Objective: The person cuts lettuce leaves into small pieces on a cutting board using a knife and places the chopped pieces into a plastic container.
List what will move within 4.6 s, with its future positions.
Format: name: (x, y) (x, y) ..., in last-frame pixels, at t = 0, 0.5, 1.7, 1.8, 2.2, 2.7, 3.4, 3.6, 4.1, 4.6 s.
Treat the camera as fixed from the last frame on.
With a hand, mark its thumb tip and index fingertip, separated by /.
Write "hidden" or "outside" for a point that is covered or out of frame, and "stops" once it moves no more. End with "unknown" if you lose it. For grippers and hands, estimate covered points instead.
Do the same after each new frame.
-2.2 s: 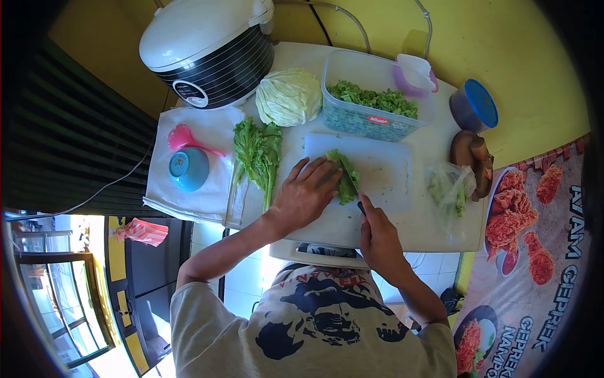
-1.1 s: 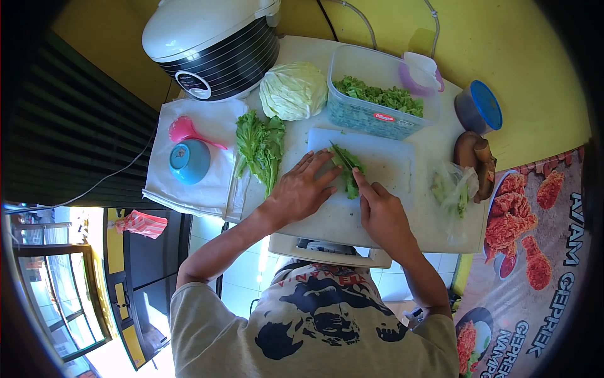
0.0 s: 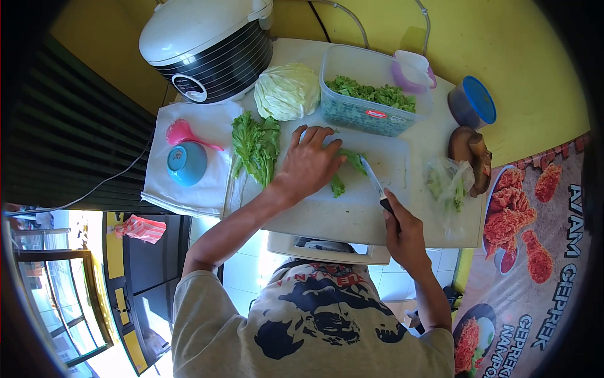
black-handled kitchen knife: (377, 185) (386, 155) (390, 142) (388, 141) (366, 144) (368, 179) (367, 179) (365, 177) (357, 156) (373, 184)
green lettuce leaf: (347, 161) (362, 154) (369, 171) (366, 170) (355, 157) stops
left hand: (337, 158)/(337, 144) (355, 156)/(359, 142) (361, 166)/(363, 144) (359, 160)/(361, 139) (347, 153)/(354, 133) (345, 185)/(355, 167) stops
right hand: (386, 215)/(385, 192) (384, 179)/(386, 174) (367, 174)/(372, 173) (365, 176)/(371, 174) (364, 166)/(371, 152) (373, 210)/(377, 179) (376, 214)/(375, 185) (374, 217)/(375, 184) (370, 194)/(366, 160) (383, 223)/(384, 190)

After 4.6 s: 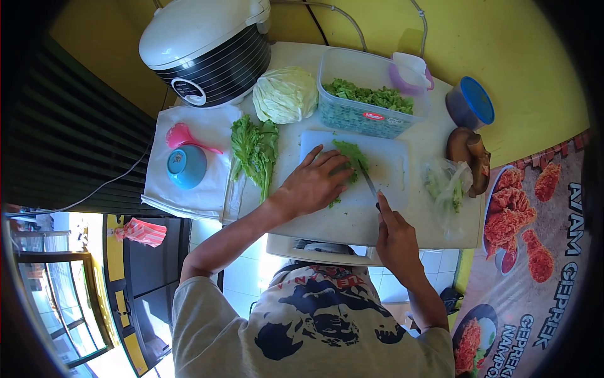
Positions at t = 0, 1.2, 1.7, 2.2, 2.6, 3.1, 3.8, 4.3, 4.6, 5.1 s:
black-handled kitchen knife: (371, 186) (358, 182) (357, 179) (355, 177) (355, 178) (352, 184) (341, 178) (353, 174) (347, 184) (341, 185)
green lettuce leaf: (350, 159) (327, 166) (328, 167) (327, 167) (324, 167) (318, 173) (316, 173) (319, 170) (313, 175) (314, 176)
left hand: (341, 189)/(351, 171) (325, 183)/(335, 163) (315, 184)/(334, 164) (314, 185)/(334, 163) (307, 185)/(331, 165) (310, 191)/(324, 169) (308, 190)/(323, 169) (310, 187)/(327, 163) (315, 188)/(325, 167) (317, 189)/(323, 170)
right hand: (382, 224)/(382, 192) (374, 217)/(369, 188) (376, 216)/(368, 186) (375, 211)/(365, 183) (374, 212)/(365, 183) (366, 218)/(361, 187) (359, 218)/(352, 185) (366, 214)/(365, 182) (361, 222)/(357, 190) (358, 226)/(352, 194)

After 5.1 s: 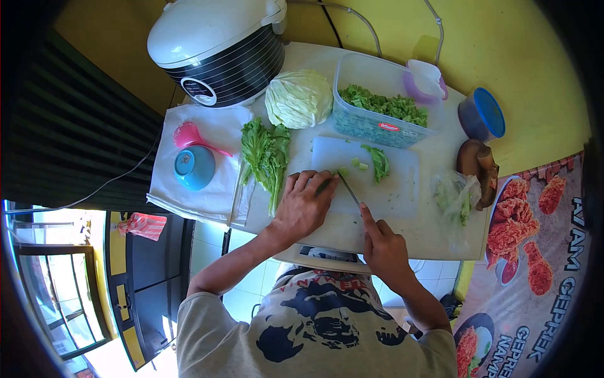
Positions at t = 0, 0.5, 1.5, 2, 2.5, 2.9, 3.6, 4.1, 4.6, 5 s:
black-handled kitchen knife: (352, 194) (350, 186) (350, 193) (345, 183) (344, 197) (344, 197) (361, 190) (362, 173) (347, 175) (355, 174)
green lettuce leaf: (325, 184) (325, 185) (330, 175) (332, 175) (327, 178) (326, 178) (318, 180) (347, 193) (337, 198) (338, 187)
left hand: (328, 197)/(335, 179) (330, 199)/(337, 177) (328, 202)/(330, 181) (328, 204)/(331, 179) (324, 211)/(327, 184) (325, 211)/(327, 186) (317, 190)/(319, 172) (345, 202)/(344, 193) (335, 206)/(334, 198) (332, 200)/(329, 184)
right hand: (366, 236)/(363, 204) (366, 225)/(362, 194) (369, 231)/(363, 202) (365, 220)/(357, 191) (362, 231)/(355, 204) (363, 234)/(356, 206) (374, 223)/(371, 194) (356, 202)/(362, 191) (344, 204)/(346, 193) (347, 186)/(350, 182)

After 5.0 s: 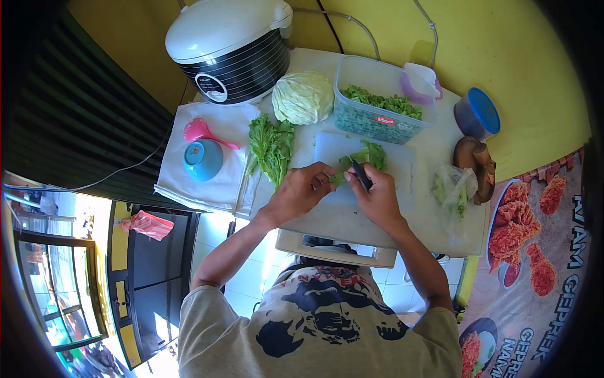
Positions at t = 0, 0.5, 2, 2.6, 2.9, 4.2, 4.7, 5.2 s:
black-handled kitchen knife: (355, 164) (354, 175) (375, 182) (380, 176) (377, 182) (394, 172) stops
green lettuce leaf: (339, 177) (334, 172) (350, 161) (354, 163) (356, 159) (363, 86) hidden hidden
left hand: (333, 188)/(330, 175) (330, 195)/(335, 174) (331, 179)/(335, 166) (357, 173)/(355, 140) (358, 167)/(362, 148) (371, 93)/(373, 81) (359, 168)/(365, 161) (373, 135)/(377, 129)
right hand: (348, 176)/(350, 172) (365, 202)/(361, 175) (388, 209)/(386, 187) (389, 203)/(388, 180) (389, 205)/(385, 184) (398, 195)/(401, 173) stops

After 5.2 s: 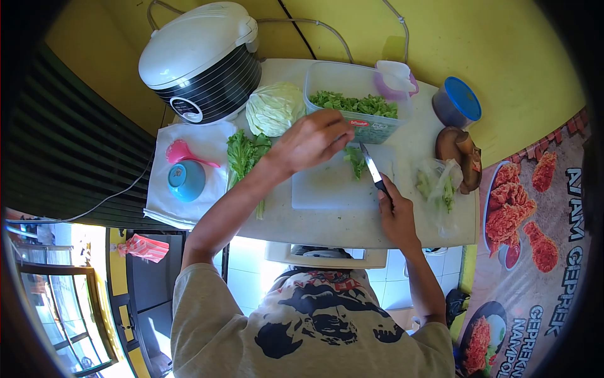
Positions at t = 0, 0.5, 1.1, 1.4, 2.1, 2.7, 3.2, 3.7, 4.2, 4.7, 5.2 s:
black-handled kitchen knife: (375, 173) (374, 174) (375, 173) (383, 172) (366, 160) (345, 152) (342, 159) (339, 180) (336, 185) (336, 188) (338, 180)
cut lettuce strips: (356, 161) (356, 161) (356, 161) (358, 162) (351, 168) (324, 172) (327, 176) (320, 170) (312, 174) stops
left hand: (346, 140)/(349, 133) (343, 159)/(346, 151) (343, 106)/(343, 96) (358, 175)/(356, 168) (339, 159)/(342, 157) (306, 163)/(315, 166) (324, 179)/(318, 177) (312, 171)/(308, 168) (307, 182)/(313, 172) stops
right hand: (380, 195)/(381, 174) (381, 195)/(381, 174) (381, 195)/(381, 174) (386, 194)/(387, 176) (359, 182)/(364, 159) (340, 179)/(332, 173) (333, 179)/(334, 176) (349, 205)/(345, 178) (352, 214)/(345, 187) (352, 221)/(344, 192) (353, 215)/(347, 185)

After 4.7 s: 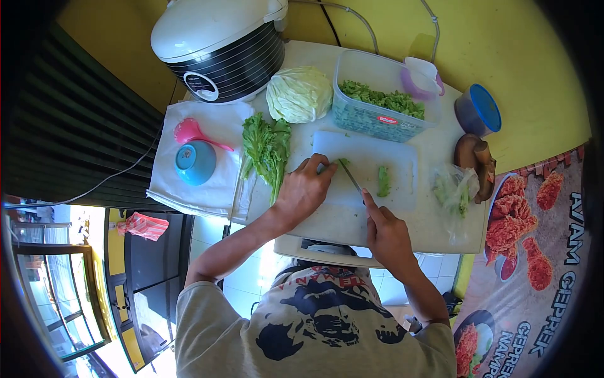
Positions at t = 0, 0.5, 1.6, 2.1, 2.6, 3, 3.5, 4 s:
black-handled kitchen knife: (356, 184) (358, 176) (351, 184) (346, 176) (364, 180) (354, 183) (354, 183) (351, 176)
left hand: (323, 178)/(333, 166) (324, 175)/(335, 165) (328, 167)/(327, 143) (329, 168)/(327, 144) (344, 167)/(339, 137) (327, 166)/(326, 142) (324, 180)/(331, 174) (323, 182)/(330, 172)
right hand: (368, 220)/(365, 190) (370, 214)/(368, 183) (368, 219)/(362, 190) (362, 210)/(357, 181) (373, 212)/(373, 184) (368, 215)/(364, 187) (372, 216)/(365, 188) (367, 208)/(362, 180)

